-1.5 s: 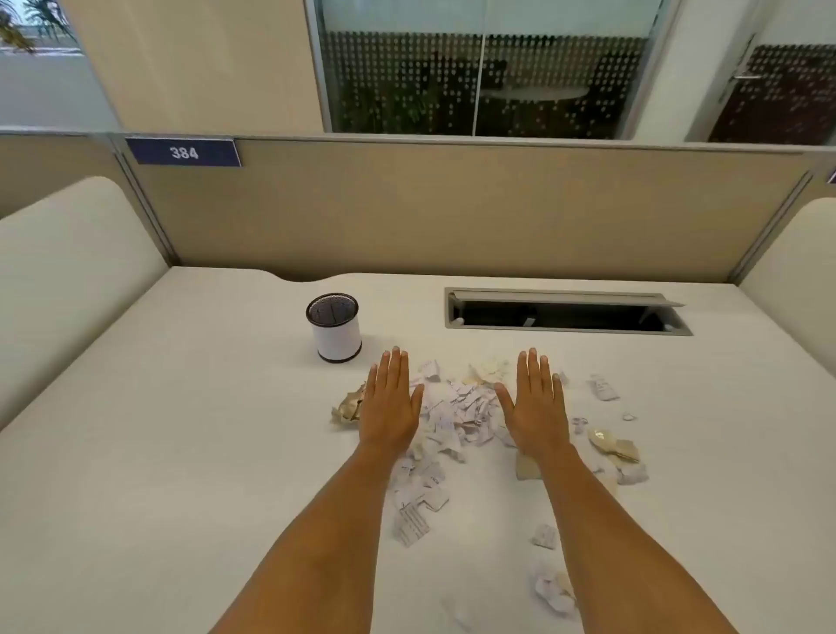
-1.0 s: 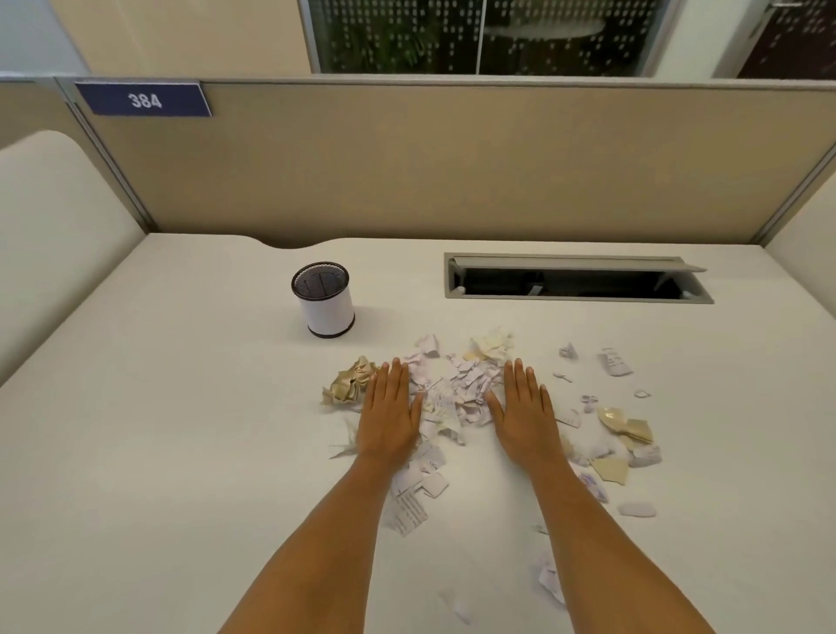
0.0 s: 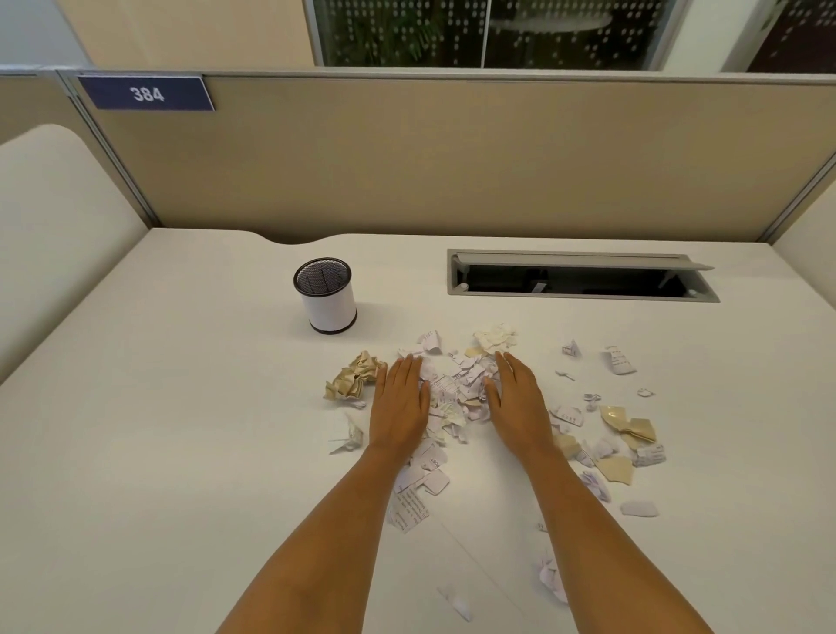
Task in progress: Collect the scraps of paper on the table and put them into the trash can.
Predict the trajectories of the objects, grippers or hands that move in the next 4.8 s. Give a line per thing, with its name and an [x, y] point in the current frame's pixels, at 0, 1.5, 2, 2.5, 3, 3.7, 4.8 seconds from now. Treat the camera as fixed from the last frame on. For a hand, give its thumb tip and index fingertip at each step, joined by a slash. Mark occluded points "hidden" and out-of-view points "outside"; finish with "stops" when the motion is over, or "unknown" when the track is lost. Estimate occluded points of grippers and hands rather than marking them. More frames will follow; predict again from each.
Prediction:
bunch of white paper scraps: [443, 388] [391, 303] [339, 277] hidden hidden hidden hidden
bunch of white paper scraps: [475, 379] [462, 325] [376, 246] [323, 271] hidden hidden hidden
bunch of off-white paper scraps: hidden [416, 422] [416, 422] [416, 422] [416, 422] [442, 414] [357, 298]
bunch of white paper scraps: hidden [450, 401] [450, 401] [450, 401] [450, 401] [453, 392] [421, 325]
left hand: [422, 379]/[417, 352] [381, 294]/[379, 284] [332, 269]/[334, 268] [293, 255]/[300, 246] [358, 290]/[357, 278] [469, 434]/[454, 381] [336, 287]/[339, 277]
right hand: [490, 378]/[501, 350] [469, 313]/[472, 302] [380, 231]/[378, 220] [325, 256]/[322, 250] [399, 277]/[397, 272] [450, 391]/[451, 366] [431, 327]/[433, 316]

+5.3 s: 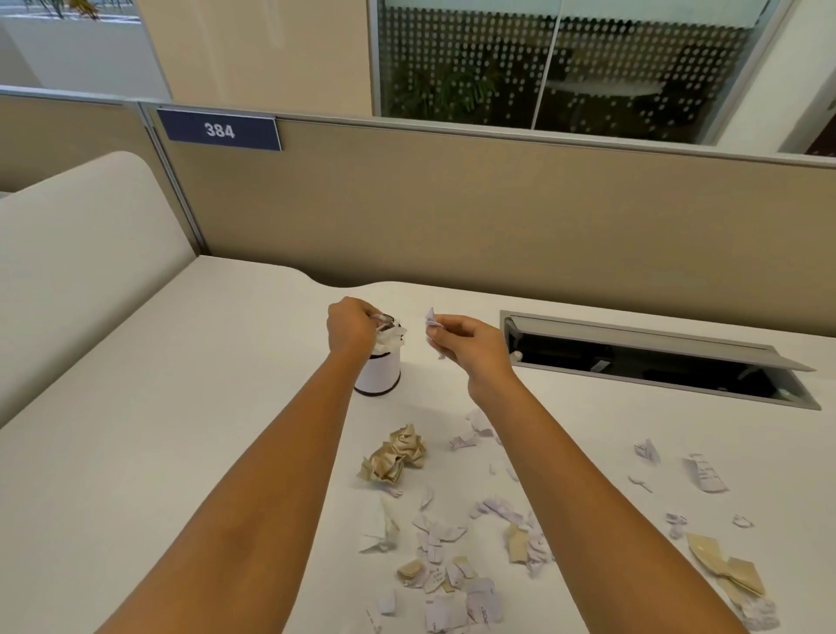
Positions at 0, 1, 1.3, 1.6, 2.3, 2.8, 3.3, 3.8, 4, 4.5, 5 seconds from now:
crumpled brown paper: [393, 455] [393, 455] [393, 455] [414, 443] [382, 374] [368, 289] [381, 330] hidden hidden hidden hidden
bunch of off-white paper scraps: [388, 336] [373, 345] hidden hidden hidden hidden hidden hidden hidden hidden hidden
bunch of white paper scraps: [432, 327] [380, 328] hidden hidden hidden hidden hidden hidden hidden hidden hidden
small crumpled white scrap: [479, 424] [479, 424] [479, 424] [479, 424] [466, 436] [454, 407] [437, 333] [364, 317] hidden hidden hidden
left hand: [371, 317]/[377, 318] [346, 328]/[357, 318] [402, 374]/[407, 364] [433, 461]/[417, 409] [400, 360]/[385, 337] [383, 287]/[365, 269] [380, 325]/[371, 309] [343, 321]/[351, 310] [339, 326]/[338, 310] [343, 329]/[343, 318] [344, 328]/[343, 317]
right hand: [426, 333]/[428, 322] [397, 313]/[390, 311] [443, 378]/[446, 361] [435, 441]/[450, 406] [464, 433]/[455, 421] [448, 406]/[443, 395] [431, 331]/[435, 319] [369, 310]/[366, 311] [372, 329]/[370, 330] [363, 346]/[364, 351] [373, 336]/[377, 341]

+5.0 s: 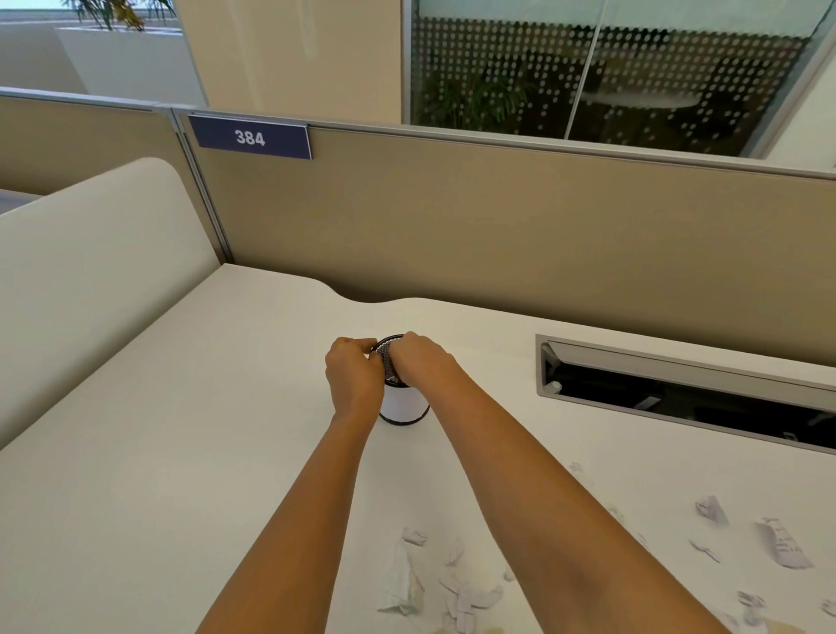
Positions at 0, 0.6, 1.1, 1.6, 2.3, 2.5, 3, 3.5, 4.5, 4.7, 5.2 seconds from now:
folded white paper scrap: [400, 582] [400, 582] [403, 584] [406, 586] [392, 392] [396, 347] [418, 360] hidden hidden hidden hidden
bunch of small white scraps: hidden [467, 600] [459, 599] outside [470, 507] [474, 437] [457, 343] [400, 360] hidden hidden hidden
left hand: [370, 353]/[369, 340] [389, 390]/[379, 375] [433, 578]/[413, 529] [388, 579]/[403, 551] [385, 400]/[395, 381] [385, 352]/[400, 334] [414, 364]/[406, 354] [362, 341]/[375, 326] [366, 359]/[384, 345] [368, 350]/[378, 340] [397, 408]/[406, 381]
right hand: [401, 363]/[404, 368] [505, 433]/[482, 424] outside/[456, 552] outside/[427, 623] [466, 515]/[465, 493] [471, 441]/[470, 426] [451, 342]/[453, 331] [413, 345]/[403, 343] [392, 375]/[389, 377] [395, 358]/[396, 351] [513, 393]/[490, 382]

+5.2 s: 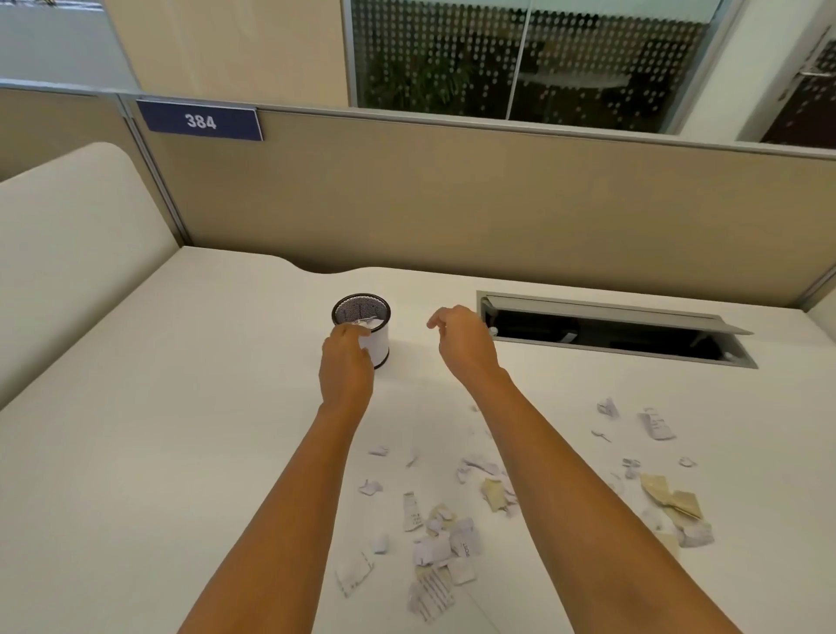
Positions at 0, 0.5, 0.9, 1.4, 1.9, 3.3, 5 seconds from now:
bunch of torn white scraps: [432, 549] [432, 549] [440, 532] [443, 530] [412, 437] [375, 317] hidden
bunch of lavender-white scraps: [464, 537] [464, 537] [467, 518] [467, 526] [488, 445] [414, 287] hidden
left hand: [357, 348]/[363, 327] [422, 462]/[407, 431] [464, 569]/[452, 491] [438, 534]/[446, 518] [407, 445]/[407, 435] [369, 313]/[360, 307] [326, 305]/[340, 301]
right hand: [451, 328]/[433, 322] [473, 453]/[474, 432] [452, 539]/[461, 481] [477, 524]/[468, 519] [475, 452]/[484, 449] [407, 290]/[408, 290] [360, 306]/[362, 304]

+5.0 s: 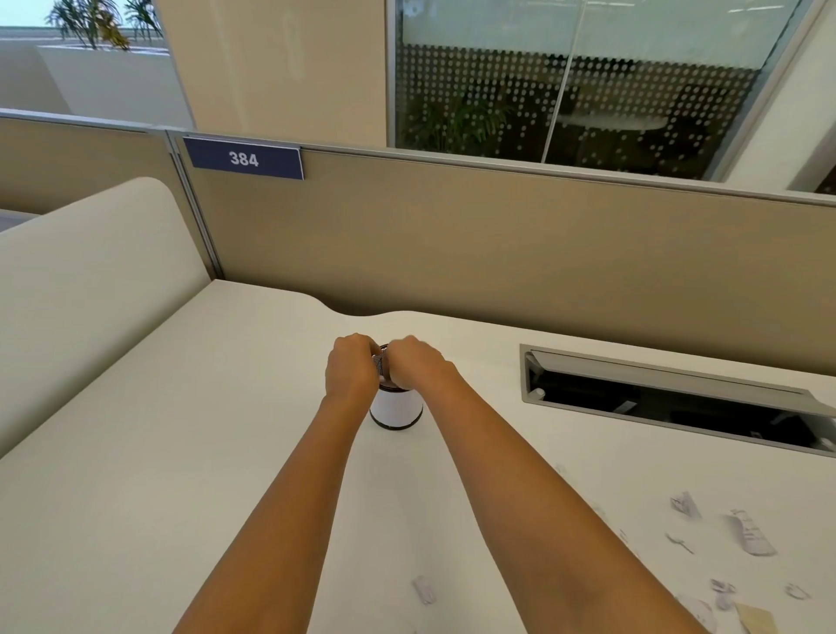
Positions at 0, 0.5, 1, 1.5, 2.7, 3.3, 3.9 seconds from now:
large tan paper scrap: outside outside outside outside [655, 598] [613, 558] [460, 395]
twisted yellowish paper scrap: [755, 618] [755, 618] [755, 618] [755, 618] hidden hidden [576, 414]
left hand: [358, 361]/[373, 355] [401, 389]/[419, 381] [605, 612]/[587, 548] outside/[678, 611] [620, 577]/[627, 564] [599, 546]/[581, 523] [453, 396]/[444, 382]
right hand: [396, 363]/[397, 359] [532, 396]/[497, 383] [680, 601]/[680, 562] outside/[696, 620] outside/[758, 600] [776, 622]/[755, 619] [585, 433]/[589, 410]

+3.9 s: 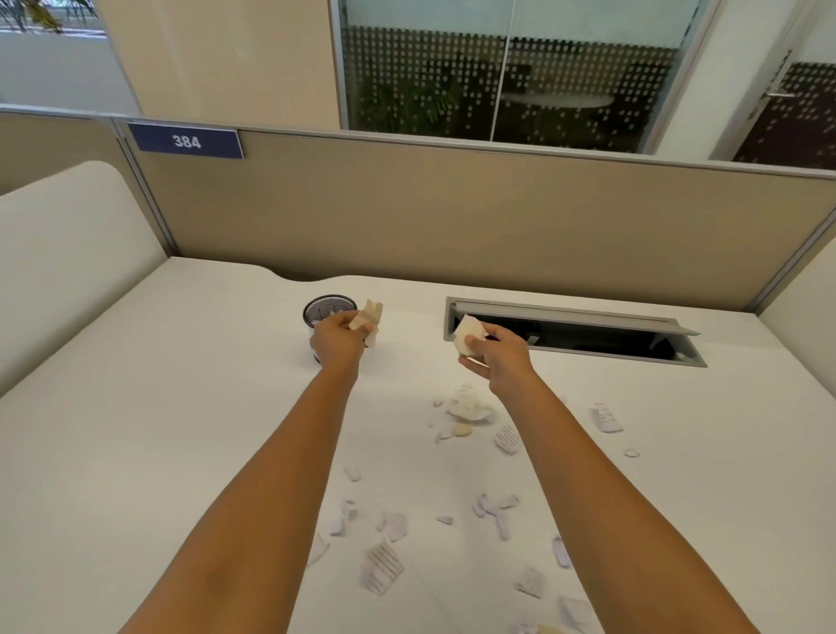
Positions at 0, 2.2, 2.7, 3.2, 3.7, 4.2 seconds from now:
large tan paper scrap: [367, 319] hidden [332, 313] stops
crumpled cream paper: [468, 407] [468, 407] [468, 407] [468, 407] [472, 404] [439, 394]
bunch of printed white scraps: [605, 418] [605, 418] [605, 418] [605, 418] [520, 403] [505, 426]
left hand: [367, 324]/[361, 315] [297, 302]/[309, 296] [378, 335]/[383, 322] [481, 420]/[467, 377] [473, 399]/[478, 394] [449, 380]/[441, 382]
right hand: [464, 342]/[473, 328] [334, 299]/[331, 297] [442, 340]/[442, 331] [545, 397]/[567, 376] [500, 406]/[518, 384] [503, 439]/[491, 416]

